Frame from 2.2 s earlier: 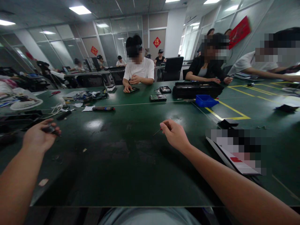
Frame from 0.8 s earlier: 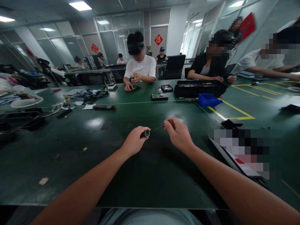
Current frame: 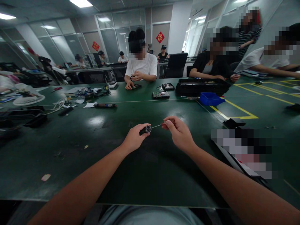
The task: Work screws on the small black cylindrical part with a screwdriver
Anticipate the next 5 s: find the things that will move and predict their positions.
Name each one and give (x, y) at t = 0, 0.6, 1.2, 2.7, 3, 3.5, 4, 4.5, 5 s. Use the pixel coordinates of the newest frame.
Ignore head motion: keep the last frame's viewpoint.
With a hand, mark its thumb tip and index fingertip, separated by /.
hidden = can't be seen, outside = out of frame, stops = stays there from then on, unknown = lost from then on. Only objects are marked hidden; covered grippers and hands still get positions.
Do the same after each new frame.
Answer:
right hand: (166, 121)/(164, 121) (162, 122)/(166, 129) (163, 123)/(160, 127) (168, 117)/(166, 121) (166, 119)/(165, 121) (162, 121)/(168, 131) (162, 126)/(161, 126) (164, 123)/(161, 124) (164, 123)/(160, 122)

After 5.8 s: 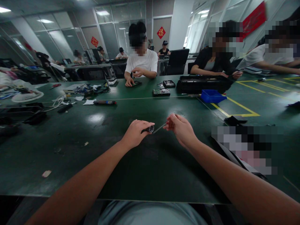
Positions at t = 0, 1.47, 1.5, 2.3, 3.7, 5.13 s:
small black cylindrical part with silver rim: (150, 129) (148, 128) (148, 128) (142, 123) (120, 119) hidden
left hand: (150, 132)/(155, 124) (150, 132)/(152, 124) (150, 132)/(152, 124) (147, 123)/(146, 120) (126, 114)/(127, 113) unknown
right hand: (170, 113)/(167, 120) (168, 119)/(166, 121) (168, 119)/(166, 121) (167, 118)/(165, 121) (165, 119)/(164, 122) (164, 120)/(164, 123)

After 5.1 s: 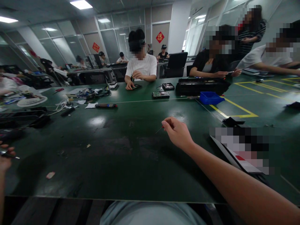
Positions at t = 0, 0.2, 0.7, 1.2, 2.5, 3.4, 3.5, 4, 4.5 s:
small black cylindrical part with silver rim: hidden hidden hidden (42, 128) (149, 135) (148, 130) stops

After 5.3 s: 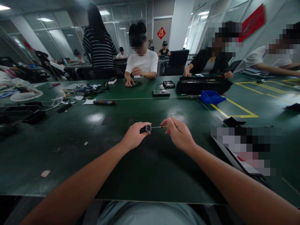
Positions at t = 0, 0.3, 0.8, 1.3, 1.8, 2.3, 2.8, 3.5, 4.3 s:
thin screwdriver with red-trimmed handle: (162, 127) (163, 125) (163, 126) (164, 123) (167, 121) (165, 122) (164, 123) (161, 126) (162, 126)
right hand: (166, 119)/(161, 126) (165, 121)/(161, 120) (164, 121)/(162, 121) (165, 119)/(163, 120) (171, 114)/(169, 118) (167, 117)/(165, 120) (164, 118)/(165, 122) (163, 123)/(160, 126) (164, 123)/(161, 120)

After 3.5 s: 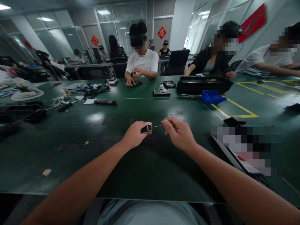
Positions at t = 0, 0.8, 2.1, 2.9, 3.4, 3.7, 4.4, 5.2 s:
right hand: (164, 122)/(161, 125) (165, 122)/(162, 119) (169, 116)/(166, 119) (165, 119)/(163, 125) (164, 121)/(161, 123) (168, 116)/(165, 120) (165, 119)/(165, 122) (165, 120)/(164, 123)

